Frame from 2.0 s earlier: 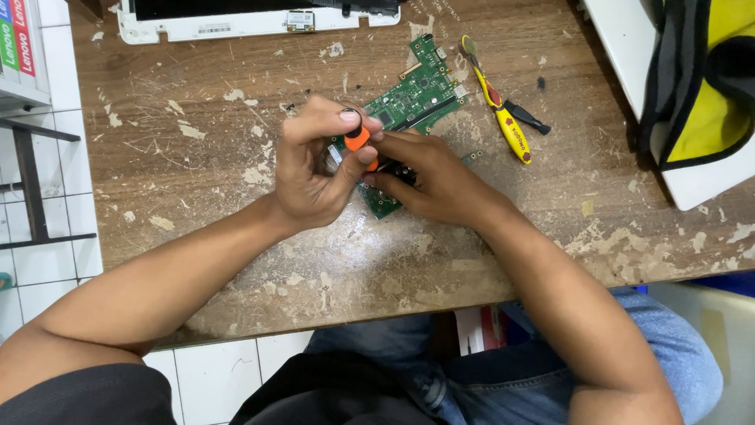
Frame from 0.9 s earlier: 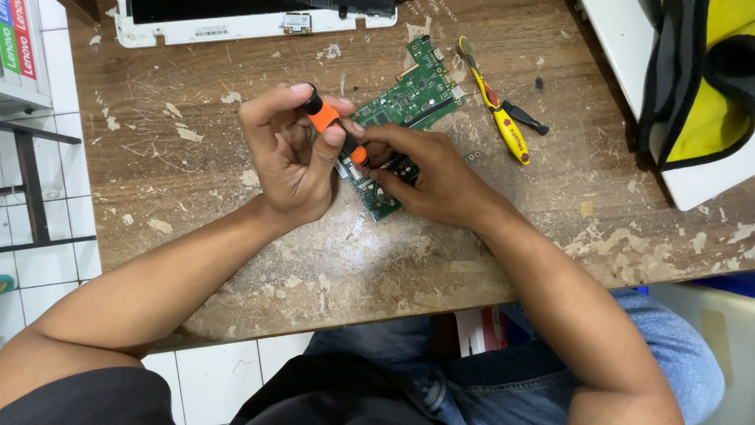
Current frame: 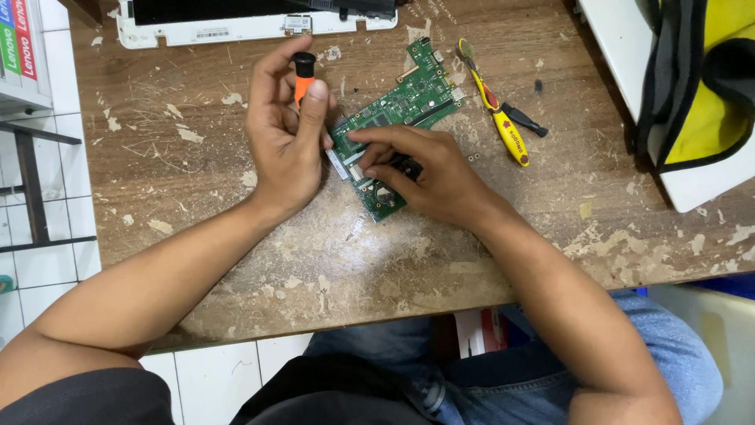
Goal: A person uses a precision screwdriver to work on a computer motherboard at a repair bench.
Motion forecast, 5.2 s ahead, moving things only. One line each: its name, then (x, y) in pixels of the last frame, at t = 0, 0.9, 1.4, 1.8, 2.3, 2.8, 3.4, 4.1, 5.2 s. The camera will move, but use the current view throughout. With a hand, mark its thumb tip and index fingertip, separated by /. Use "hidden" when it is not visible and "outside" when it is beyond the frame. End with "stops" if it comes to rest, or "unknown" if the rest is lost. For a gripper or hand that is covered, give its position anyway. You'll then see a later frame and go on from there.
orange and black precision screwdriver: (309, 104) (310, 101) (318, 105) (330, 112) (306, 105) (312, 105) (339, 142) (429, 89) (442, 95)
green laptop motherboard: (401, 125) (401, 126) (406, 132) (417, 145) stops
left hand: (317, 85)/(305, 45) (326, 90)/(324, 58) (335, 94)/(337, 66) (348, 106)/(357, 82) (318, 90)/(329, 69) (326, 93)/(337, 73) (327, 92)/(334, 80) (362, 138)/(391, 96) (396, 159)/(371, 83)
right hand: (367, 176)/(352, 137) (370, 168)/(358, 130) (371, 164)/(365, 125) (382, 139)/(383, 113) (370, 160)/(366, 137) (394, 123)/(395, 90) (366, 176)/(348, 175) (403, 126)/(437, 106) (414, 110)/(439, 72)

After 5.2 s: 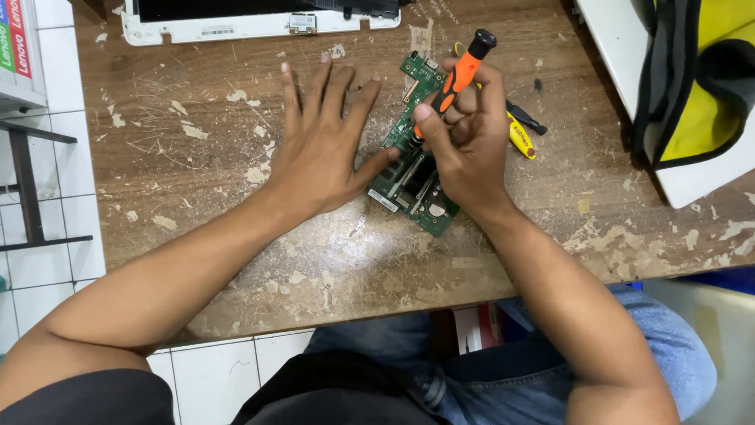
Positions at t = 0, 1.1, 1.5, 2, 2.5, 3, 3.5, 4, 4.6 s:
orange and black precision screwdriver: (448, 92) (482, 114) (480, 122) (504, 123) (507, 131) (488, 143) (476, 142) (495, 148) (487, 152)
left hand: (401, 155)/(377, 80) (394, 177)/(421, 158) (392, 177)/(418, 158) (390, 182)/(422, 160) (390, 178)/(426, 160) (394, 183)/(428, 170) (392, 183)/(427, 173) (391, 183)/(425, 169) (426, 175)/(461, 115)
right hand: (421, 106)/(445, 69) (495, 83)/(474, 113) (513, 104)/(467, 134) (570, 97)/(493, 140) (547, 98)/(501, 151) (514, 114)/(487, 159) (483, 123)/(472, 162) (502, 131)/(501, 164) (450, 134)/(483, 172)

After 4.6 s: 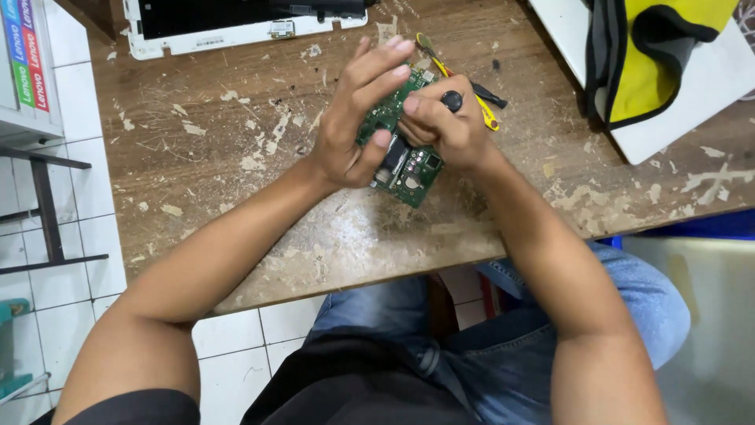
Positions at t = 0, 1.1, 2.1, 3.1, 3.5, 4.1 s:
left hand: (385, 130)/(410, 77) (386, 133)/(398, 83) (363, 119)/(362, 84) (444, 128)/(454, 93) (436, 107)/(454, 80) (430, 115)/(457, 91)
right hand: (407, 98)/(441, 131) (422, 130)/(430, 119) (416, 128)/(426, 125) (421, 133)/(427, 128) (423, 133)/(430, 145) (421, 136)/(431, 137)

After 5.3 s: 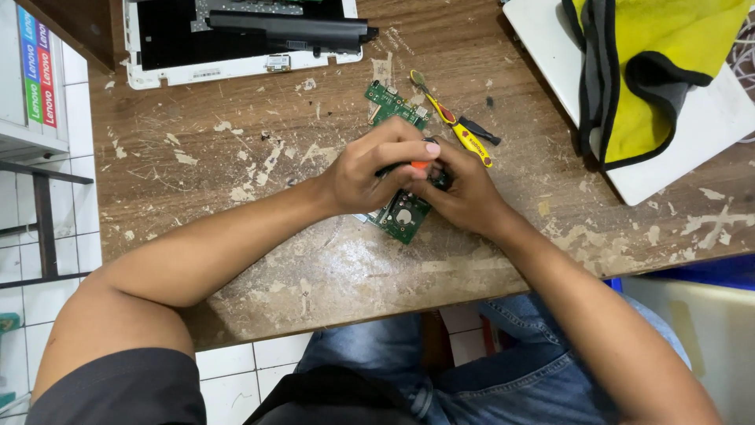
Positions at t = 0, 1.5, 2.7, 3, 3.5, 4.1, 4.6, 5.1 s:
left hand: (421, 173)/(434, 149) (417, 171)/(440, 137) (423, 167)/(442, 141) (427, 173)/(435, 141) (415, 187)/(438, 151) (398, 164)/(434, 136) (418, 168)/(431, 142) (420, 175)/(430, 140)

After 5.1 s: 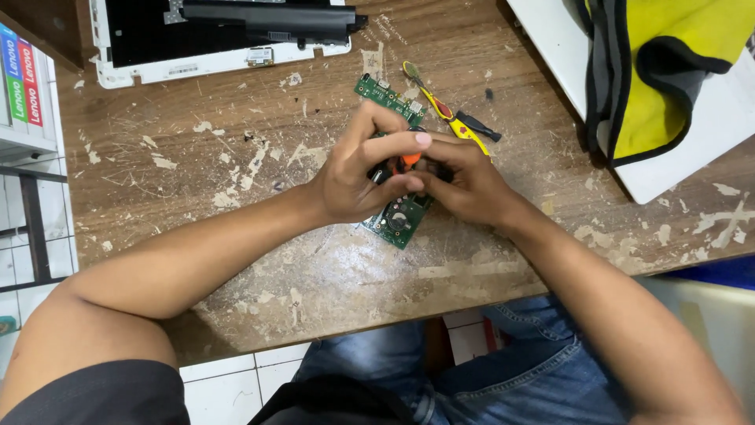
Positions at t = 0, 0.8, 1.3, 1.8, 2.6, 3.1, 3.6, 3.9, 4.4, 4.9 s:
orange and black precision screwdriver: (409, 159) (407, 163) (403, 163) (404, 170) (405, 169) (402, 173) (410, 167) (408, 177) (415, 172) (405, 165)
left hand: (413, 180)/(424, 141) (408, 179)/(427, 145) (406, 182)/(418, 147) (419, 187)/(419, 154) (399, 180)/(423, 152) (421, 182)/(417, 153) (404, 177)/(431, 152) (421, 185)/(423, 161) (413, 182)/(431, 159) (403, 183)/(420, 147)
right hand: (404, 173)/(404, 173) (402, 180)/(407, 182) (402, 180)/(409, 179) (398, 188)/(403, 168) (398, 182)/(416, 176) (396, 187)/(405, 168) (387, 181)/(401, 172) (396, 188)/(411, 175) (389, 184)/(413, 177) (397, 179)/(390, 169)

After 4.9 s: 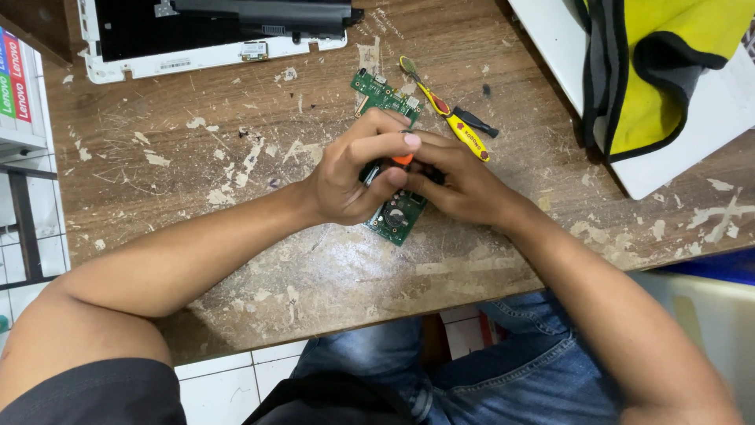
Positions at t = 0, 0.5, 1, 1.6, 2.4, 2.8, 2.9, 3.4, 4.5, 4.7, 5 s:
orange and black precision screwdriver: (402, 161) (404, 167) (404, 161) (401, 154) (401, 153) (401, 152) (398, 151) (399, 157) (399, 151) (398, 155) (396, 147)
left hand: (401, 179)/(418, 143) (418, 179)/(422, 152) (405, 170)/(421, 142) (396, 159)/(420, 131) (396, 160)/(420, 129) (406, 169)/(414, 132) (400, 170)/(414, 131) (414, 167)/(413, 137) (403, 160)/(418, 129) (413, 163)/(413, 134) (403, 168)/(412, 123)
right hand: (394, 175)/(387, 165) (394, 182)/(413, 173) (395, 177)/(397, 171) (398, 177)/(398, 172) (395, 178)/(395, 175) (396, 177)/(405, 170) (395, 174)/(399, 173) (396, 175)/(406, 168) (397, 168)/(391, 169) (393, 180)/(398, 169) (396, 175)/(398, 170)

